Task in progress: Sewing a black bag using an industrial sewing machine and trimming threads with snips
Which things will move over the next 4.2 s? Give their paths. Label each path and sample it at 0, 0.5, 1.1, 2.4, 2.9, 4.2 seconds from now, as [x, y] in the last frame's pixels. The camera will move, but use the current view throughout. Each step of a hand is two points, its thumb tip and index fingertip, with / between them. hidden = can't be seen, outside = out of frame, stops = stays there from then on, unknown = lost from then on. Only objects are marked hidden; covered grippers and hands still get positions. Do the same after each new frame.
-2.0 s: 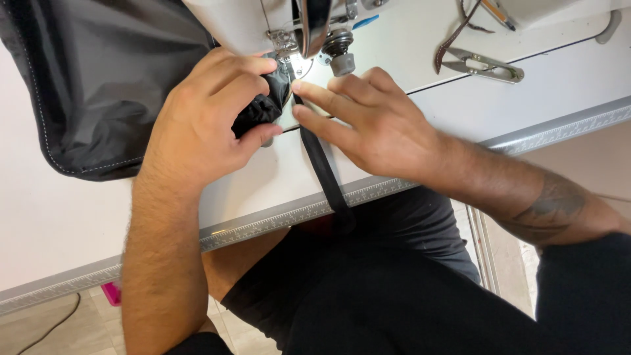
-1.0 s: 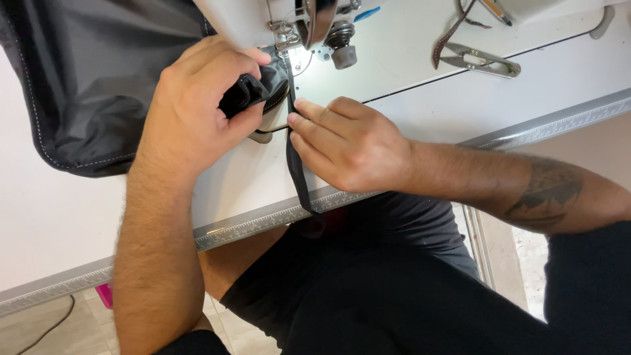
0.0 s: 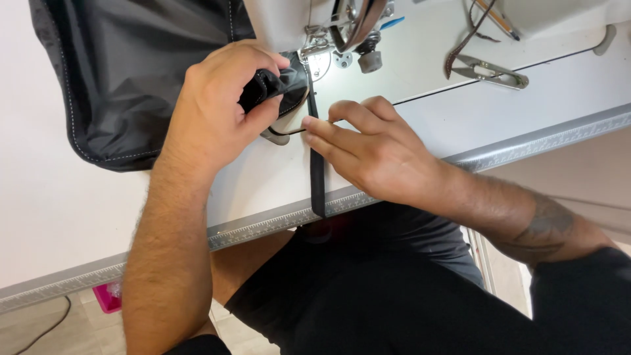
black nylon bag: [136, 71] [131, 78] [140, 71] [146, 53] stops
black binding tape strip: [317, 163] [318, 162] [304, 167] stops
left hand: [271, 97]/[274, 73] [267, 96]/[273, 75] [296, 101]/[279, 83] [281, 99]/[284, 85] [278, 96]/[281, 85] [293, 99]/[281, 81]
right hand: [326, 137]/[306, 131] [322, 135]/[319, 135] [316, 157]/[305, 149] [345, 106]/[316, 96] [338, 112]/[319, 92] [328, 111]/[308, 86]

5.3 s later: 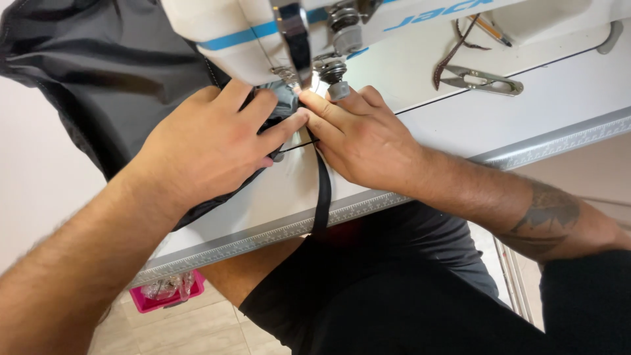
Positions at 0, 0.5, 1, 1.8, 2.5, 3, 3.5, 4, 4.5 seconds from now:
black nylon bag: [123, 94] [123, 74] [128, 91] [134, 85] [132, 85] [134, 91] [141, 90] [142, 98] [142, 108]
black binding tape strip: [324, 182] [318, 175] [310, 158] [291, 159] [299, 181] [301, 182] [301, 181] [305, 180] [305, 177]
left hand: [271, 162]/[299, 116] [279, 113]/[252, 112] [275, 118]/[260, 115] [282, 118]/[298, 111] [281, 118]/[282, 116] [276, 118]/[281, 116] [275, 113]/[276, 115] [272, 108]/[273, 112] [273, 105]/[260, 119]
right hand: [320, 129]/[309, 118] [318, 131]/[302, 111] [311, 158]/[313, 156] [286, 189]/[286, 184] [323, 119]/[307, 122] [321, 119]/[312, 126] [321, 122]/[308, 123] [315, 127]/[301, 113] [321, 117]/[300, 107]

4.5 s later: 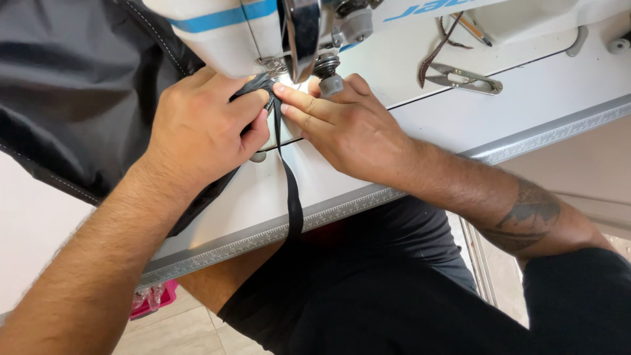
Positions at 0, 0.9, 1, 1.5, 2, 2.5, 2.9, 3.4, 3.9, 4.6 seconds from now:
black nylon bag: [99, 104] [103, 119] [103, 122] [106, 117] [103, 116] [109, 144] [114, 158] [163, 177] [181, 185] [134, 156]
black binding tape strip: [291, 179] [285, 175] [280, 174] [281, 173] [287, 174] [296, 170] [307, 160] [302, 171] [301, 179] [298, 185]
left hand: [254, 101]/[241, 117] [253, 108]/[246, 104] [254, 109]/[247, 104] [256, 112]/[249, 102] [255, 113]/[249, 102] [256, 113]/[246, 102] [242, 104]/[254, 86] [221, 78]/[237, 74] [218, 105]/[214, 92] [272, 132]/[276, 140]
right hand: [307, 115]/[284, 104] [302, 146]/[277, 133] [295, 147]/[279, 135] [306, 156]/[282, 125] [306, 158]/[282, 117] [310, 159]/[286, 117] [321, 180]/[314, 164] [322, 217]/[305, 197] [327, 215]/[305, 199] [318, 225]/[301, 204]

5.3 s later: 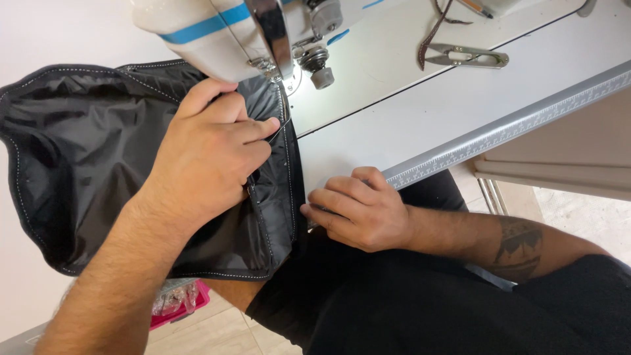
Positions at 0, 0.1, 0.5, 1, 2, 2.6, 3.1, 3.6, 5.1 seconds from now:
black nylon bag: [138, 168] [141, 170] [146, 172] [140, 174] [149, 174] [168, 183] [179, 186] [174, 182] [171, 179]
black binding tape strip: [297, 182] [298, 185] [302, 182] [297, 178] [301, 180] [316, 169] [325, 174] stops
left hand: [238, 150]/[258, 153] [235, 153]/[255, 155] [251, 148]/[258, 165] [262, 139]/[259, 159] [261, 128]/[270, 141] [263, 119]/[274, 126] [268, 113]/[276, 121] [264, 116]/[268, 131] [261, 114]/[268, 134]
right hand: [322, 217]/[304, 207] [317, 220]/[306, 208] [324, 221]/[311, 209] [319, 145]/[293, 118] [316, 134]/[284, 111] [317, 111]/[283, 101] [334, 114]/[303, 114] [310, 120]/[304, 122] [315, 115]/[296, 115]

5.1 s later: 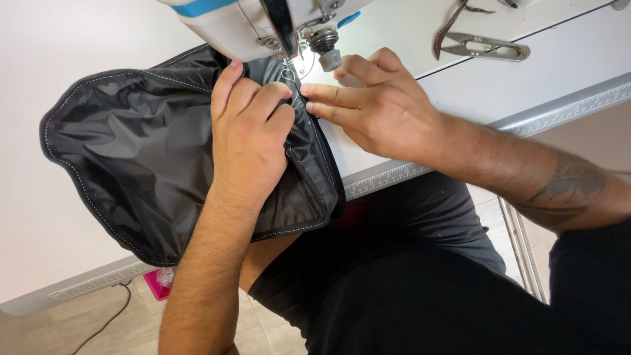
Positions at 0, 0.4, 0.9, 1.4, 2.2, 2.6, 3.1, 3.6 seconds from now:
black nylon bag: [189, 158] [185, 159] [185, 157] [184, 155] [181, 146] [183, 148] [174, 134] [172, 133]
left hand: [276, 99]/[281, 119] [283, 95]/[281, 119] [283, 95]/[285, 106] [279, 96]/[280, 110] [268, 85]/[273, 104] [269, 83]/[273, 103] [255, 72]/[261, 98] [268, 67]/[267, 90]
right hand: [328, 103]/[310, 102] [328, 102]/[308, 103] [328, 103]/[306, 104] [327, 96]/[307, 101] [329, 103]/[309, 103] [328, 104]/[309, 104] [328, 95]/[307, 97] [351, 91]/[338, 78]

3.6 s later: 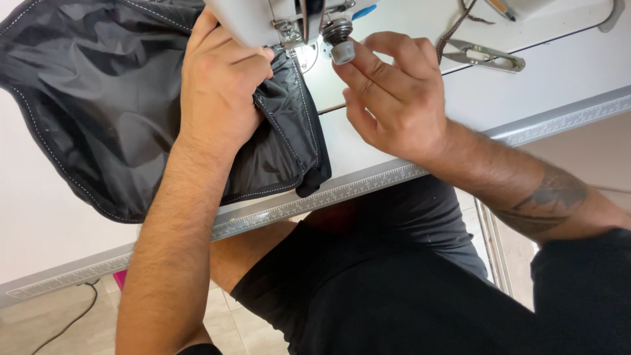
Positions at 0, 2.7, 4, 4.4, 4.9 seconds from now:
black nylon bag: [153, 108] [153, 318] [217, 289] stops
metal thread snips: [484, 57] [484, 57] [255, 166] [234, 179] [256, 202]
left hand: [263, 46]/[261, 71] [211, 264]/[223, 247] [213, 183]/[211, 183] [221, 180]/[217, 183] [198, 169]/[196, 166]
right hand: [350, 77]/[338, 61] outside [249, 182]/[260, 166] [223, 201]/[240, 181] [246, 245]/[243, 193]

